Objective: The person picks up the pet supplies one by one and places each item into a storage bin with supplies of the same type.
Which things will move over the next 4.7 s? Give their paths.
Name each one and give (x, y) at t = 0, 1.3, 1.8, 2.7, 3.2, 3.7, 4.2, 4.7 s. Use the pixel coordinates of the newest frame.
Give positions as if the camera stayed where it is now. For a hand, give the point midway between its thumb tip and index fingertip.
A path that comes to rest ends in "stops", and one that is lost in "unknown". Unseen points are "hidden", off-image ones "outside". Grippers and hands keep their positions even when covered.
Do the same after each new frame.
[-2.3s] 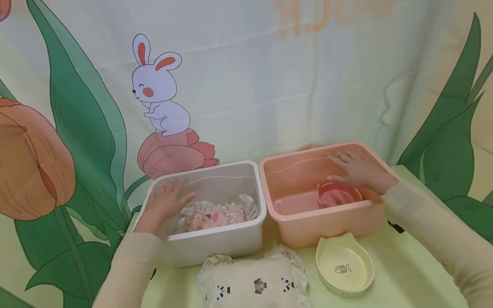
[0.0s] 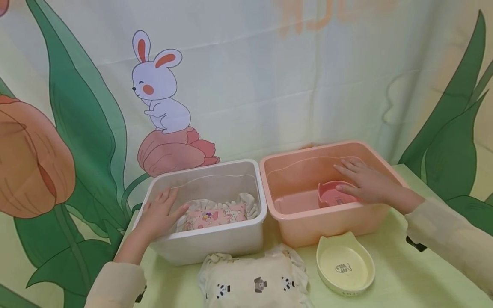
right hand: (320, 175) (320, 183) (319, 187) (316, 194) (314, 198) (314, 201) (314, 205) (312, 210)

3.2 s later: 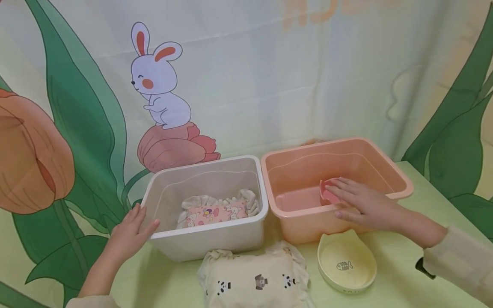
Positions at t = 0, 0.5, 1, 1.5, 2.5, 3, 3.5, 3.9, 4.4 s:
right hand: (316, 196) (316, 199) (316, 203) (314, 208) (314, 217) (314, 219) (316, 222) (319, 225) (324, 226)

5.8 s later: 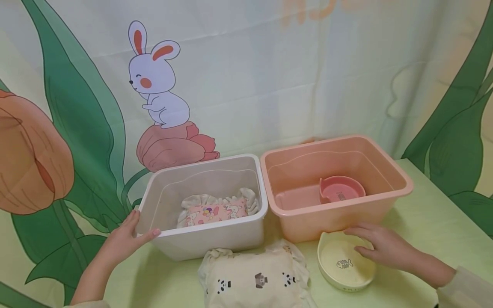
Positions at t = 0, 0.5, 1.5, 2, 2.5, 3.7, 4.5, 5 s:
right hand: (333, 232) (336, 237) (342, 240) (343, 242) (346, 242) (346, 242) (348, 242) (349, 240)

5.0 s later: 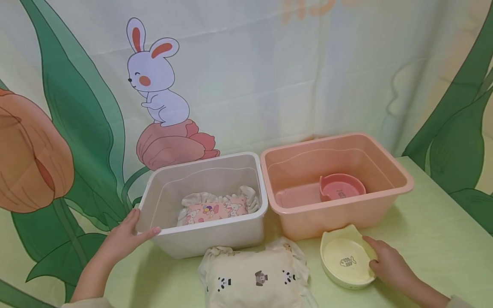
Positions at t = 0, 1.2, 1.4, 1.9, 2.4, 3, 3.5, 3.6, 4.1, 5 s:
yellow cat-shaped pet bowl: (350, 258) (354, 262) (354, 262) (354, 262) (356, 263) stops

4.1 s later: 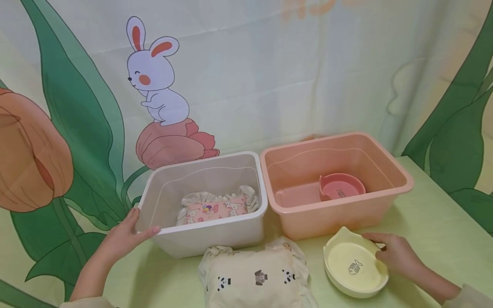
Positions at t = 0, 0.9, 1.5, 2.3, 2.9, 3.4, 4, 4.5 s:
yellow cat-shaped pet bowl: (356, 264) (358, 264) (357, 261) (355, 259) (355, 256) (354, 251) (352, 249) hidden
right hand: (351, 235) (351, 232) (349, 228) (346, 226) (344, 218) (342, 215) (340, 213) unknown

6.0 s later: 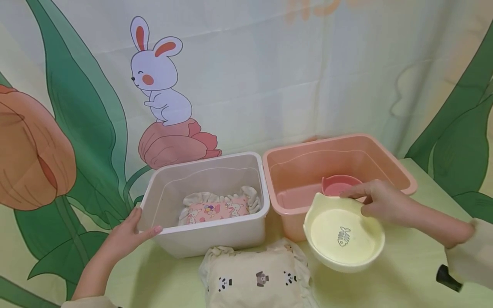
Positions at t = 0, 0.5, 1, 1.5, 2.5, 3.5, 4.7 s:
yellow cat-shaped pet bowl: (344, 234) (343, 229) (342, 221) (340, 215) (335, 201) (330, 195) (323, 184)
right hand: (334, 198) (333, 194) (333, 188) (332, 184) (328, 171) (323, 166) (317, 159)

